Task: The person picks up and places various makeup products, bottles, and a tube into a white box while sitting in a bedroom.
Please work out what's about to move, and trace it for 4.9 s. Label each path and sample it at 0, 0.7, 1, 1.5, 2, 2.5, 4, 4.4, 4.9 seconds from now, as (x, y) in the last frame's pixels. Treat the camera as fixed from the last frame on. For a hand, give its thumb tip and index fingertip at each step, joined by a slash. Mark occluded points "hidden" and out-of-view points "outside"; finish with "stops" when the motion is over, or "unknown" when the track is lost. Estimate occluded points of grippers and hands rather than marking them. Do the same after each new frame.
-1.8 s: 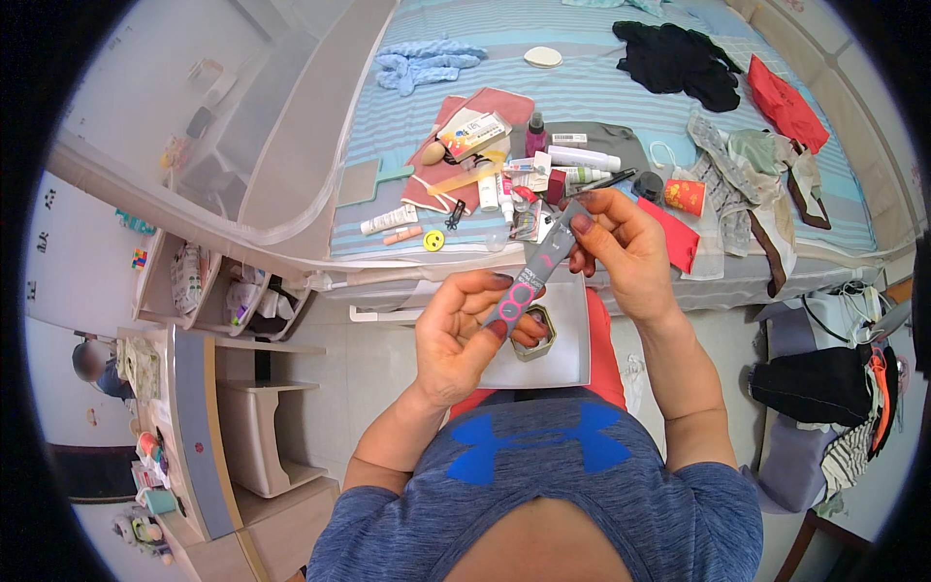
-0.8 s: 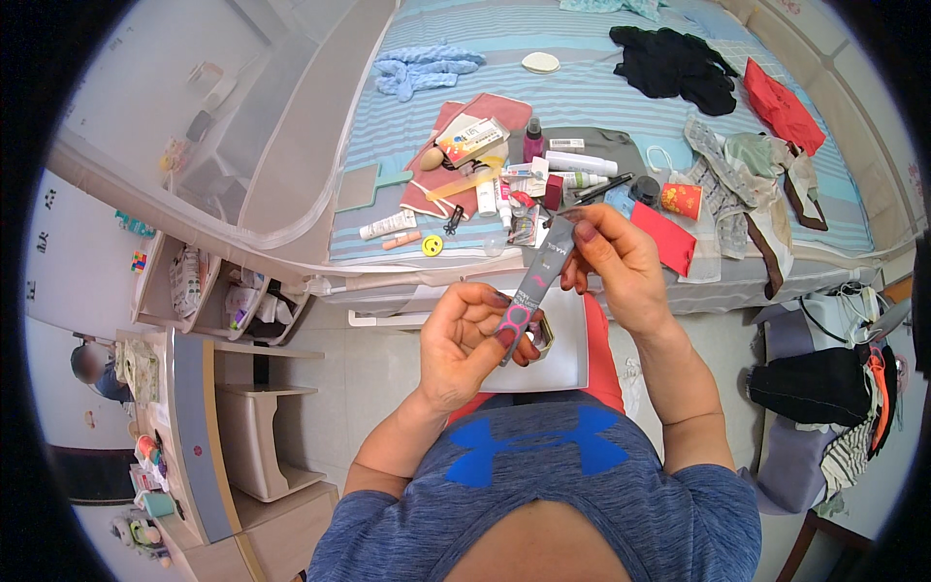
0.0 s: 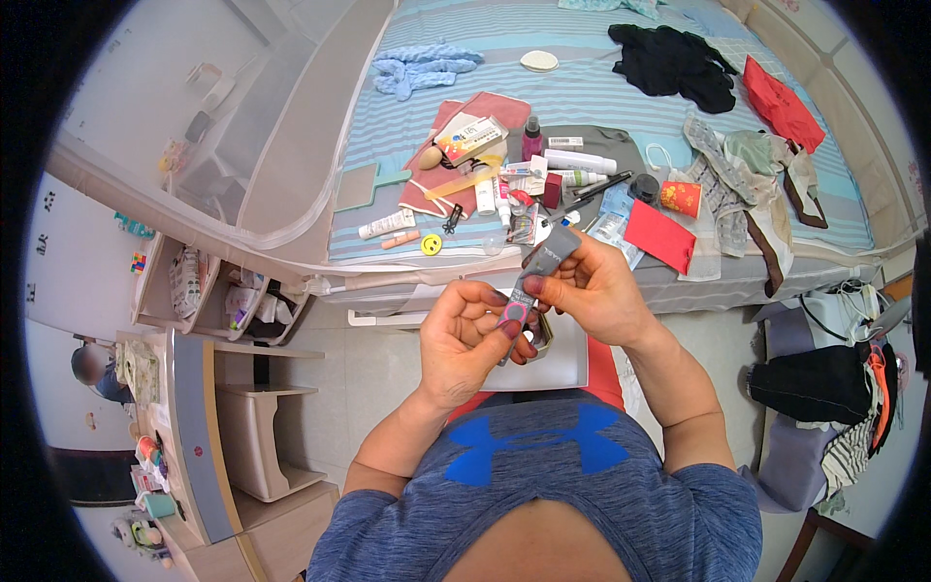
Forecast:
gray cosmetic packet with pink circles: (532, 279) (537, 279) (541, 280) (543, 277) (559, 298) (540, 327) hidden hidden hidden
clear plastic scoop: hidden hidden hidden hidden (489, 247) (489, 247) (526, 228) (555, 246) (554, 251)
left hand: (509, 325)/(495, 300) (514, 316)/(512, 320) (484, 300)/(518, 315) (492, 304)/(514, 320) (506, 360)/(479, 317) (538, 365)/(514, 313) stops
right hand: (530, 286)/(528, 266) (543, 269)/(540, 261) (547, 259)/(547, 261) (548, 251)/(551, 260) (566, 293)/(565, 285) (549, 339)/(546, 323) (529, 247)/(528, 236) (546, 266)/(545, 243) (544, 273)/(545, 253)

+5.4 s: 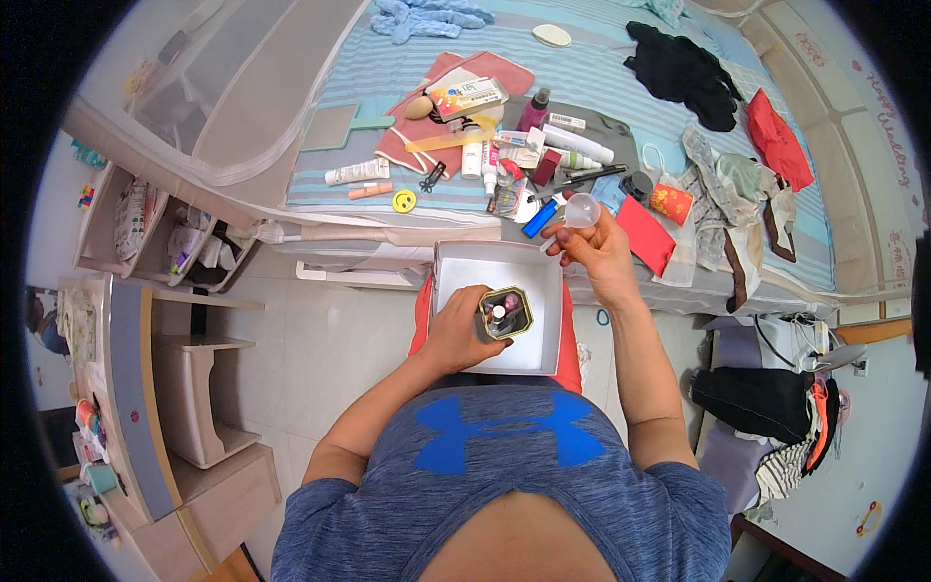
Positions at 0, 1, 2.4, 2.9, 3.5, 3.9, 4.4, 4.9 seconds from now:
clear plastic scoop: (579, 215) (673, 112) (691, 65) (518, 174) (489, 168) (503, 183) (528, 193) (600, 121)
left hand: (505, 342)/(490, 294) (465, 272)/(464, 231) (476, 257)/(475, 224) (508, 155)/(516, 156) (490, 157)/(486, 162) (513, 179)/(499, 170) (507, 175)/(528, 189) (466, 179)/(495, 195)
right hand: (558, 233)/(564, 204) (647, 143)/(642, 109) (689, 102)/(671, 107) (558, 176)/(550, 193) (580, 176)/(569, 165) (588, 174)/(578, 163) (586, 164)/(578, 141) (667, 109)/(661, 97)

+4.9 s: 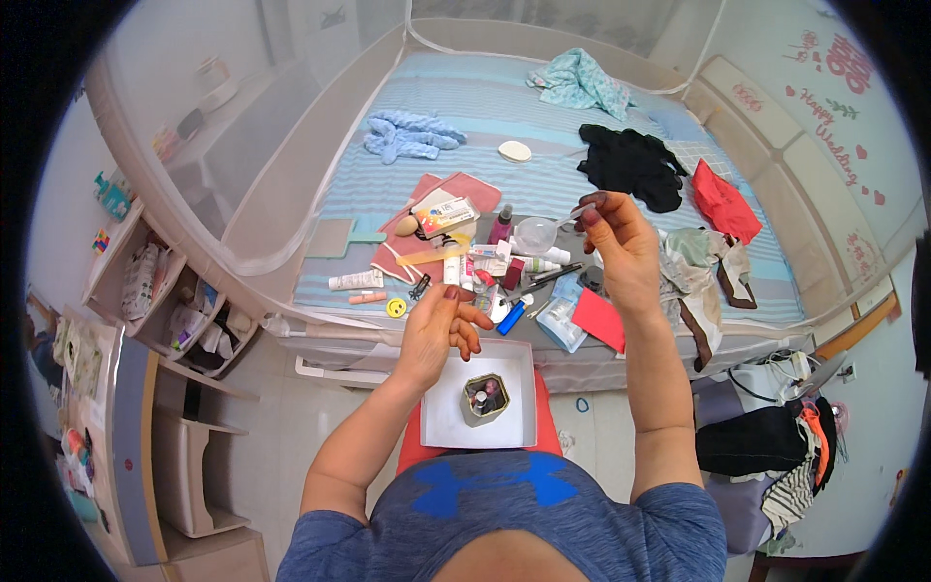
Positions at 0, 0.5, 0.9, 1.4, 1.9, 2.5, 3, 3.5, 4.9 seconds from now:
clear plastic scoop: (538, 234) (541, 254) (548, 262) (578, 295) (566, 290) hidden hidden hidden hidden
small green item: hidden hidden hidden hidden hidden hidden hidden (492, 285) (565, 404)
left hand: (448, 286)/(470, 298) (458, 297)/(474, 304) (462, 306)/(472, 308) (399, 365)/(402, 360) (404, 396)/(407, 392) (411, 400)/(413, 392) (415, 401)/(415, 393) (415, 401)/(416, 392) (472, 414)/(456, 366)
right hand: (586, 215)/(582, 206) (587, 228)/(583, 219) (591, 237)/(590, 232) (600, 282)/(600, 281) (585, 283)/(588, 281) (487, 300)/(489, 290) (485, 302)/(491, 285) (495, 293)/(496, 286) (568, 384)/(559, 403)

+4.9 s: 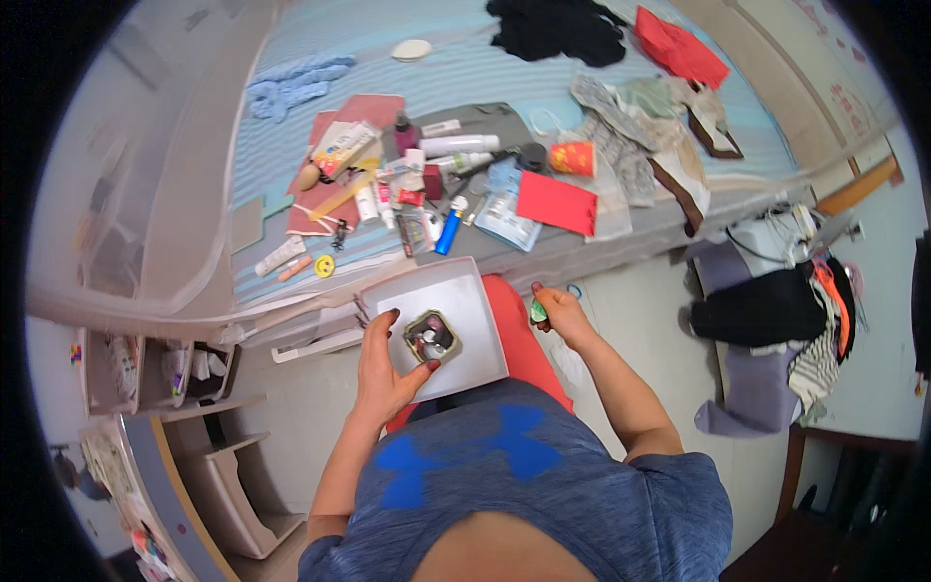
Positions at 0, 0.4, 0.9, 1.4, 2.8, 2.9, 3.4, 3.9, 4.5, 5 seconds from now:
red paper cup: (572, 157) (572, 157) (567, 159) (465, 226) (377, 359) (377, 358) (376, 351) (372, 344) (376, 355) (378, 353)
small green item: (538, 310) (592, 357) (565, 190) hidden hidden hidden hidden hidden hidden hidden
left hand: (426, 360)/(391, 316) (430, 363)/(400, 317) (443, 363)/(412, 316) (425, 341)/(394, 264) (417, 390)/(393, 336) (417, 389)/(391, 334) (419, 382)/(392, 330) (418, 370)/(388, 323) (426, 373)/(392, 322) (419, 362)/(388, 323)
right hand: (534, 287)/(532, 310) (597, 343)/(590, 357) (573, 175)/(576, 169) (516, 246)/(497, 233) (490, 212)/(489, 203) (499, 195)/(500, 185) (485, 198)/(491, 178) (483, 203)/(478, 194) (406, 348)/(387, 336) (411, 344)/(393, 330)

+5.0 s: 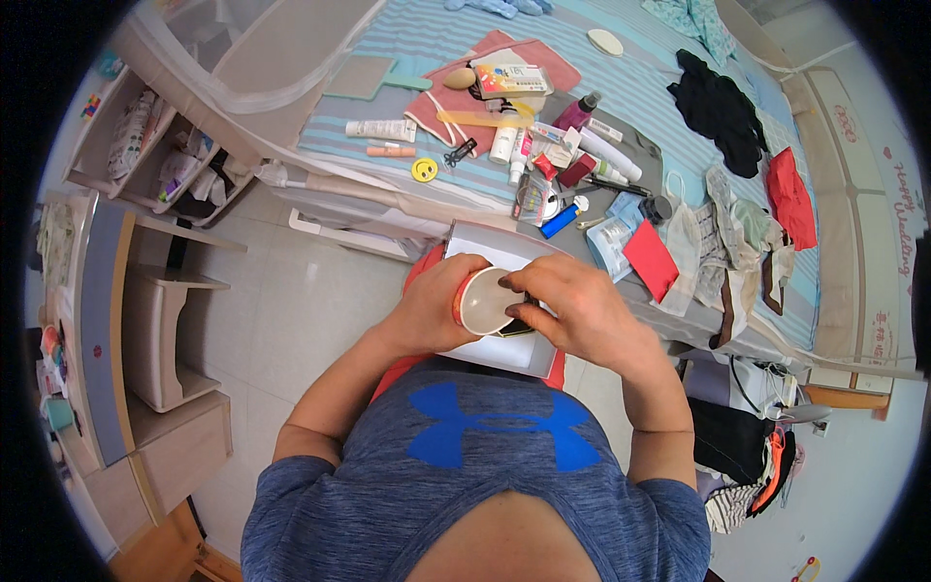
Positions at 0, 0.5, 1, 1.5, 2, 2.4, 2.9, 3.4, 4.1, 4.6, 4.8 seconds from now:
red paper cup: (486, 301) (476, 297) (450, 286) (430, 278) (427, 275) (422, 272) (413, 262) (429, 272) (437, 291) stops
slim peach cosmetic stick: (390, 151) (390, 151) (390, 151) (390, 151) (390, 151) (390, 151) (399, 149) (505, 232) (548, 316) (524, 318) (524, 318)
left hand: (494, 326)/(489, 272) (485, 323)/(475, 267) (466, 320)/(447, 249) (449, 308)/(423, 243) (446, 305)/(419, 242) (441, 299)/(414, 238) (432, 285)/(401, 229) (451, 304)/(419, 234) (458, 324)/(436, 257) stops
right hand: (523, 312)/(517, 289) (511, 314)/(512, 292) (493, 190)/(493, 181) (462, 165)/(460, 150) (449, 179)/(446, 164) (435, 185)/(431, 169) (424, 162)/(428, 151) (542, 246)/(542, 222) (567, 325)/(571, 312) (555, 314)/(559, 294) (559, 291)/(561, 276)

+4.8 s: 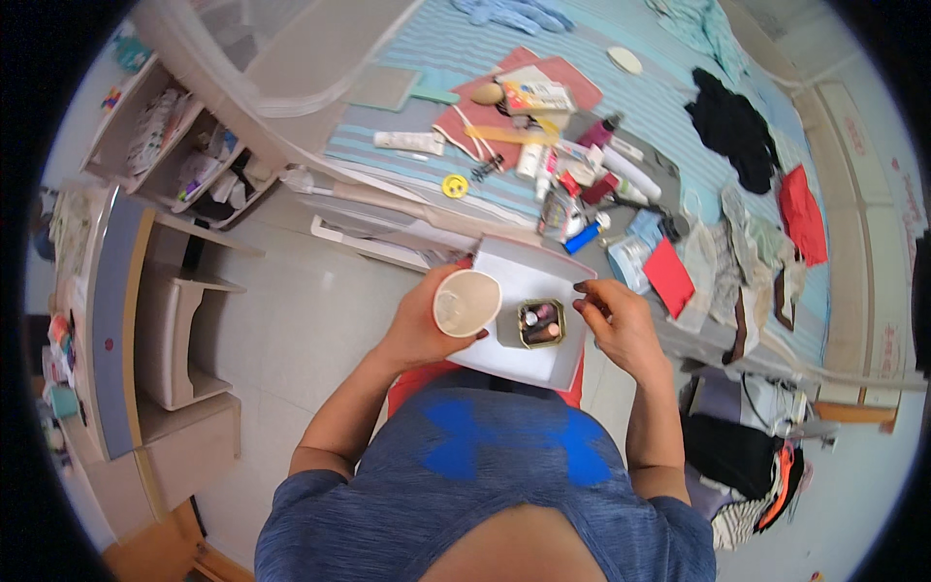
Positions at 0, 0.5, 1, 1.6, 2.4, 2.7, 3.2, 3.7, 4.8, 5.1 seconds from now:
red paper cup: (465, 303) (403, 230) (389, 202) (397, 119) (387, 122) stops
white cream tube with pink end: (409, 141) (409, 141) (414, 137) (438, 139) (462, 128) (445, 188) (522, 285) (559, 316) (580, 295) (594, 309)
left hand: (481, 337)/(465, 272) (429, 252)/(403, 213) (412, 217)/(382, 184) (415, 124)/(389, 115) (389, 153)/(346, 136) (424, 164)/(449, 149) (513, 225)/(565, 261) (555, 251)/(600, 289) (572, 314)/(573, 297) (488, 324)/(475, 268)
right hand: (583, 305)/(585, 290) (470, 187)/(472, 177) (431, 156)/(438, 138) (458, 161)/(471, 146) (500, 173)/(506, 159) (495, 246)/(499, 216) (574, 249)/(563, 219) (598, 266)/(578, 251) (617, 270)/(609, 253) (611, 309)/(621, 283)

